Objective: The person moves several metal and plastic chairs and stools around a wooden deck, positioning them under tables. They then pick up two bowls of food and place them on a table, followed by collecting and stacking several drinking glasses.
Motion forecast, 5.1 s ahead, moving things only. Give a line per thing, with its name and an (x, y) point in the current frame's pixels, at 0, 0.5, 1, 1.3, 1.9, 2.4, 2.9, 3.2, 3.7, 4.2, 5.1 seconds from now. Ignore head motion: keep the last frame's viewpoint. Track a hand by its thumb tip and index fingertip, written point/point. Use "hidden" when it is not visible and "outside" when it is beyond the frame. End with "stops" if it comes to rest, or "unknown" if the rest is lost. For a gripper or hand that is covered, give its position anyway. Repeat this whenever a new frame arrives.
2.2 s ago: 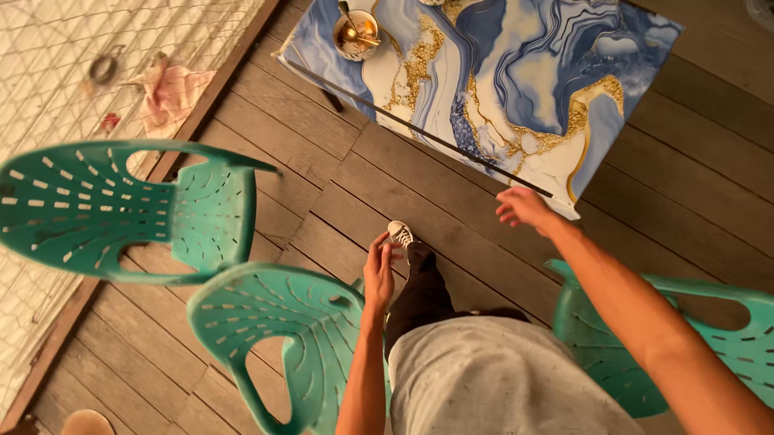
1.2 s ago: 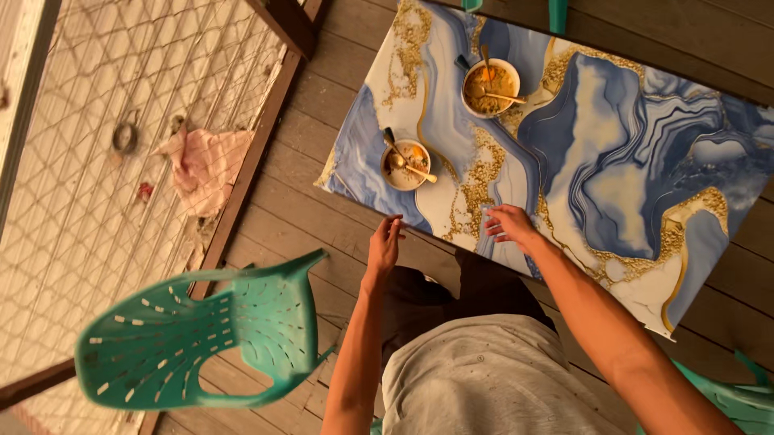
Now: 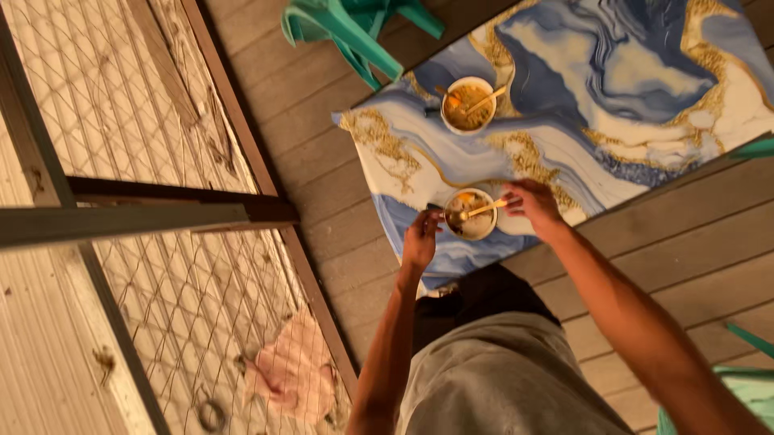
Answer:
white handled bowl with egg, food scraps and gold cutlery: (470, 214) (470, 214) (470, 214) (470, 214) (492, 235) (503, 260) (593, 402) outside outside outside outside
white handled bowl with noodle soup and gold cutlery: (468, 106) (468, 106) (468, 106) (468, 106) (467, 156) (461, 180) (536, 294) (617, 398) outside outside outside
left hand: (436, 214)/(442, 211) (441, 189)/(441, 187) (442, 176)/(440, 173) (452, 149)/(451, 118) (453, 189)/(442, 195) (444, 206)/(432, 213) (499, 311)/(482, 311) (563, 393)/(538, 383) outside outside outside
right hand: (506, 181)/(501, 185) (489, 214)/(482, 215) (440, 226)/(437, 231) (462, 220)/(462, 225) (461, 218)/(460, 217) (471, 249)/(459, 254) (528, 372)/(516, 374) outside outside outside outside

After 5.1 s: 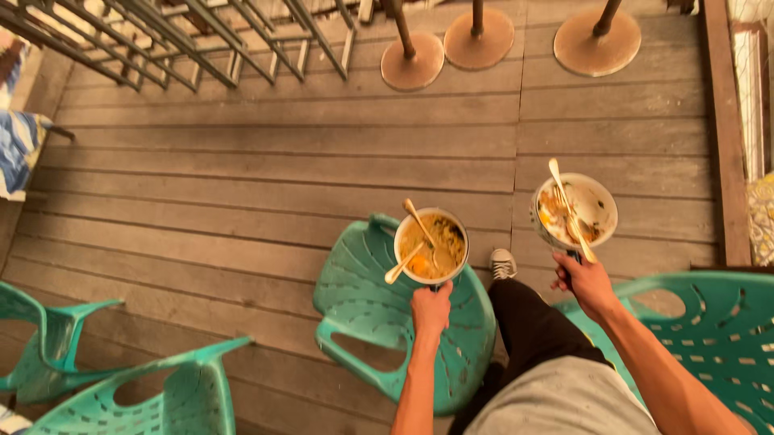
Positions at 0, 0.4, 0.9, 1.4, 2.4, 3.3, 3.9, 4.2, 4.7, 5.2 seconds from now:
white handled bowl with egg, food scraps and gold cutlery: (574, 211) (594, 163) (608, 77) outside outside outside outside outside outside hidden
white handled bowl with noodle soup and gold cutlery: (431, 247) (450, 201) (477, 118) outside outside outside outside outside stops
left hand: (449, 281)/(449, 302) (474, 225)/(475, 235) (498, 150)/(498, 164) (485, 23)/(478, 41) outside outside outside outside outside outside
right hand: (556, 258)/(558, 257) (579, 199)/(582, 187) (602, 107)/(608, 119) outside/(573, 6) outside outside outside outside outside outside

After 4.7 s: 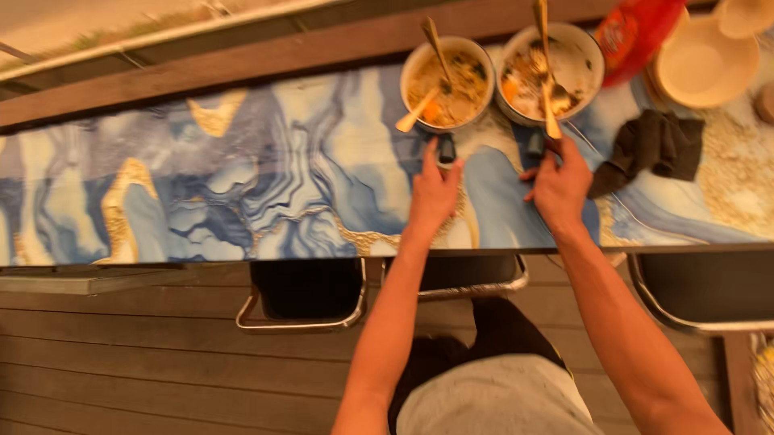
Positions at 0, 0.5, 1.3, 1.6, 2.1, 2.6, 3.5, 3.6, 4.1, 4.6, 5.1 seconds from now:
left hand: (460, 158)/(436, 135) (311, 367)/(321, 356) outside outside outside outside outside outside outside outside outside
right hand: (547, 149)/(546, 134) (369, 318)/(366, 316) (178, 424)/(209, 413) outside outside outside outside outside outside outside outside

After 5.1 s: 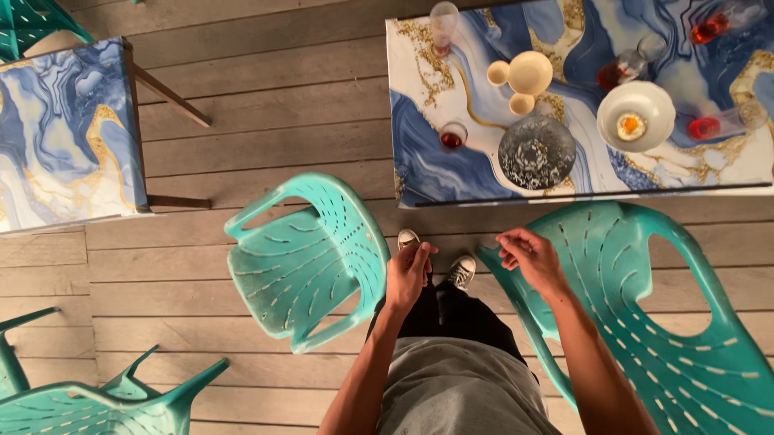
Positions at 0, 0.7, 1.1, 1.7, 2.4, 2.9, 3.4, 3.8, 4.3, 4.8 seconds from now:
clear glass with red drink: (453, 137) (453, 137) (453, 137) (443, 132) (441, 81) (412, 86) (413, 76) (434, 110) (467, 131) (486, 138)
frosted plastic cup with dark red drink: (444, 29) (444, 29) (444, 29) (444, 29) (444, 29) (444, 29) (436, 54) (458, 89) (477, 101) (482, 102)
left hand: (426, 244)/(435, 254) (445, 152)/(434, 145) (457, 141)/(424, 139) (440, 135)/(435, 121) (449, 100)/(427, 58) (434, 82)/(409, 67) (432, 78)/(413, 45) (455, 119)/(449, 86) (478, 150)/(489, 109) (495, 148)/(502, 111)
right hand: (505, 239)/(500, 241) (473, 172)/(472, 169) (455, 150)/(463, 131) (429, 147)/(436, 94) (427, 93)/(442, 54) (430, 93)/(450, 53) (411, 65)/(424, 42) (437, 98)/(449, 80) (461, 114)/(461, 94) (480, 112)/(475, 95)

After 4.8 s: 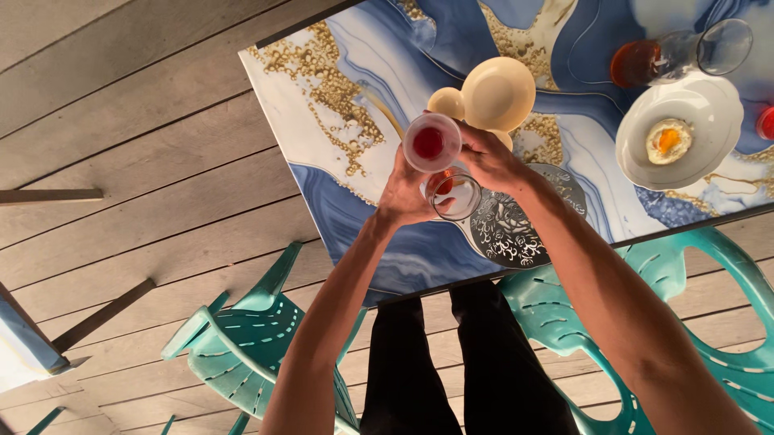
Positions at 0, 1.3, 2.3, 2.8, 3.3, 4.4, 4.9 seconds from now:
clear glass with red drink: (451, 193) (599, 140) (542, 161) (407, 282) outside outside outside
frosted plastic cup with dark red drink: (431, 143) (649, 72) (568, 95) (315, 299) outside outside outside
tall clear glass with brown tea: (680, 56) (659, 76) (605, 121) (450, 223) outside outside outside
left hand: (468, 198)/(468, 144) (627, 146)/(645, 77) (564, 175)/(566, 118) (435, 289)/(409, 254) outside outside outside
right hand: (430, 142)/(416, 112) (614, 84)/(704, 58) (576, 122)/(616, 95) (421, 253)/(430, 215) outside outside outside

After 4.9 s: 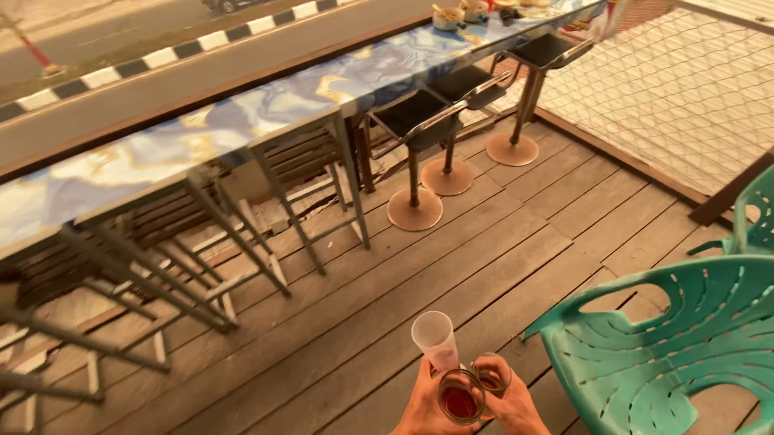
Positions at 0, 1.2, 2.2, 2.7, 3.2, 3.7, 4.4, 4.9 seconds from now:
clear glass with red drink: (460, 398) (517, 139) (580, 38) (589, 16) (577, 13) (559, 17) stops
frosted plastic cup with dark red drink: (435, 340) (503, 116) (566, 23) (568, 7) (555, 8) (536, 13) (538, 14) (544, 8)
tall clear glass with brown tea: (489, 376) (550, 171) (603, 58) (605, 22) (586, 1) outside outside outside
left hand: (470, 425)/(465, 387) (525, 148)/(518, 134) (589, 45)/(582, 33) (599, 18)/(586, 11) (585, 17)/(572, 8) (568, 20)/(554, 12) (563, 26)/(551, 15) (564, 19)/(551, 11)
right hand: (471, 388)/(473, 364) (542, 168)/(547, 160) (598, 59)/(603, 54) (598, 25)/(598, 20) (577, 6)/outside (559, 3)/outside outside outside

